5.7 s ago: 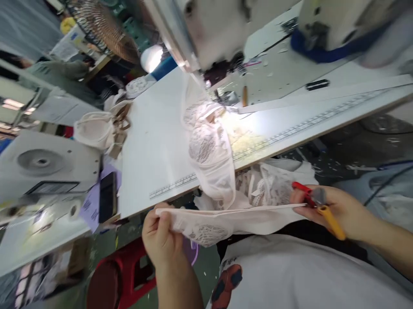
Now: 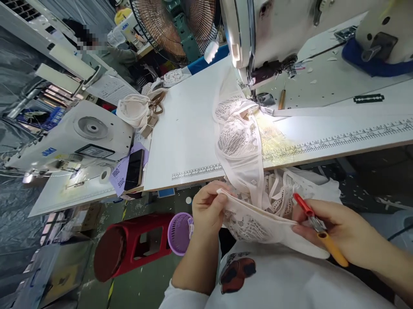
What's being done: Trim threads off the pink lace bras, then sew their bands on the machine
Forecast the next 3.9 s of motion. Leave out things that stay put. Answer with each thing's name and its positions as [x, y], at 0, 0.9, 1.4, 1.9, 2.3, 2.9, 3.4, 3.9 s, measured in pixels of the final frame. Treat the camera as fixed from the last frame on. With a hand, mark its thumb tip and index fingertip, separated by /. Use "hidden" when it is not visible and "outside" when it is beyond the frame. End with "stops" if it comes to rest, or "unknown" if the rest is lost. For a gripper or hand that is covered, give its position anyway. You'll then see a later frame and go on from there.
scissors with red and yellow handles: [320, 230] [304, 178] [297, 173] [301, 191] [304, 201] [301, 200] [291, 212] [285, 227]
pink lace bra: [258, 225] [282, 232] [274, 235] [263, 235] [265, 232] [267, 230] [255, 229] [249, 238]
left hand: [226, 195]/[230, 197] [279, 202]/[275, 204] [279, 202]/[265, 206] [274, 196]/[261, 201] [276, 199]/[260, 200] [277, 202]/[260, 198] [250, 199]/[243, 200] [225, 222]/[223, 222]
right hand: [293, 230]/[302, 233] [272, 194]/[281, 187] [271, 194]/[275, 188] unknown

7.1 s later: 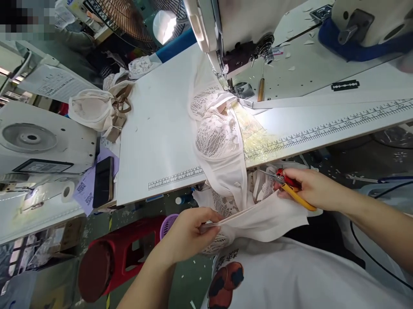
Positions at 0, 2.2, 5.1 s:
scissors with red and yellow handles: [287, 185] [281, 198] hidden
pink lace bra: [248, 223] [247, 233] [201, 237]
left hand: [216, 226]/[224, 229] [226, 210]/[227, 208] [175, 241]/[193, 225]
right hand: [275, 193]/[286, 191] [276, 201]/[276, 200] unknown

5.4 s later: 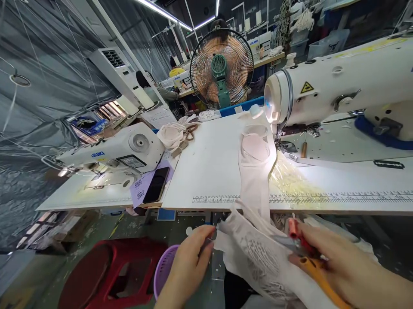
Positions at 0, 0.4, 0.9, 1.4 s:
scissors with red and yellow handles: hidden [296, 258] [267, 226] [263, 227]
pink lace bra: [257, 264] [273, 289] [290, 267] [300, 267]
left hand: [220, 253]/[225, 234] [248, 271]/[244, 282] [238, 250]/[240, 245] [269, 251]/[260, 252]

